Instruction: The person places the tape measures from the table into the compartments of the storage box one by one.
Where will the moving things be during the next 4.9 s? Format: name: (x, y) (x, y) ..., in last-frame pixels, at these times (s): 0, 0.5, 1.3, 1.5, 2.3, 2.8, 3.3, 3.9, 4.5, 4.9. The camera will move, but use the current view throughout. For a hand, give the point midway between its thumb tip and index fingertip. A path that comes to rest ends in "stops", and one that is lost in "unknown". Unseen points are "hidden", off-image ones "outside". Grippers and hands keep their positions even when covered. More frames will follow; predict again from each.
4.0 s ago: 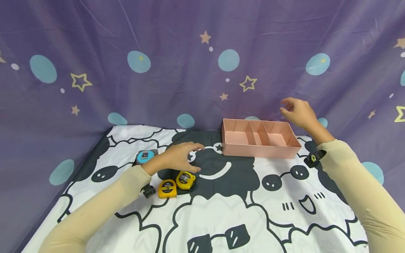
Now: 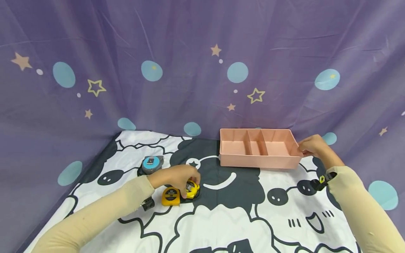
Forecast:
pink storage box with compartments: (259, 148) (242, 148) (226, 151) stops
right hand: (293, 149) (276, 147) (260, 151) (259, 151) (256, 153) stops

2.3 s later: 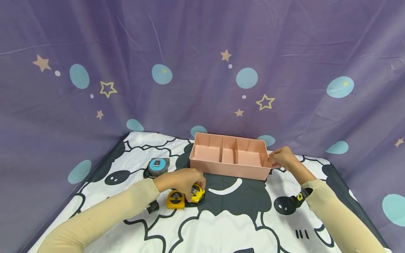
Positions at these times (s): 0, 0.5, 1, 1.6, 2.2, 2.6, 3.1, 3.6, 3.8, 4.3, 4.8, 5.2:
yellow tape measure with black strap: (196, 193) (196, 193) (196, 193) (196, 193) (196, 193) (197, 192) (197, 193) (196, 193) (196, 192) (197, 191) (200, 182) (201, 177)
left hand: (193, 196) (193, 197) (193, 196) (193, 197) (193, 196) (195, 196) (194, 199) (193, 199) (193, 197) (193, 196) (197, 186) (198, 180)

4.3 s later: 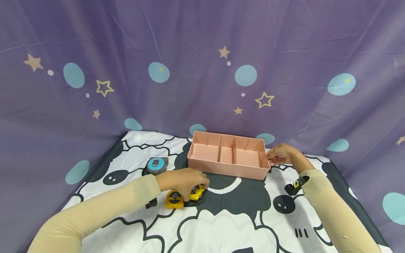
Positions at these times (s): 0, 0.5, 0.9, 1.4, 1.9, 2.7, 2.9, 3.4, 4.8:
yellow tape measure with black strap: (196, 190) (199, 182) (199, 177) (199, 174) (201, 171) (202, 167) (202, 163) (199, 150) (206, 135)
left hand: (192, 195) (195, 186) (197, 180) (196, 178) (199, 175) (200, 172) (201, 168) (199, 155) (204, 138)

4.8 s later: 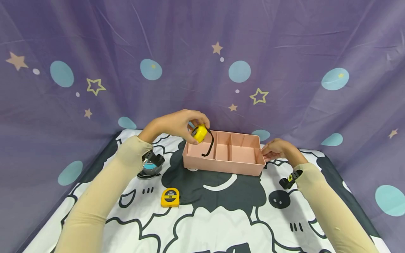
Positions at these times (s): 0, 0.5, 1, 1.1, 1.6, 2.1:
yellow tape measure with black strap: (199, 133) (208, 127) (223, 121) (227, 120) (238, 118) hidden
left hand: (198, 136) (207, 130) (222, 124) (226, 123) (236, 120) unknown

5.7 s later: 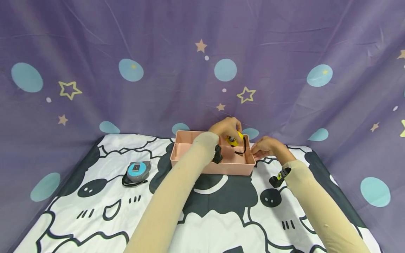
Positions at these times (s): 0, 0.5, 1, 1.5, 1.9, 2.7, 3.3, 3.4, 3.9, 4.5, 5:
yellow tape measure with black strap: (235, 139) (233, 140) (235, 141) (235, 143) (235, 144) (236, 148) (236, 150) stops
left hand: (235, 138) (233, 140) (234, 141) (234, 143) (234, 143) (234, 146) (234, 147) (234, 147) stops

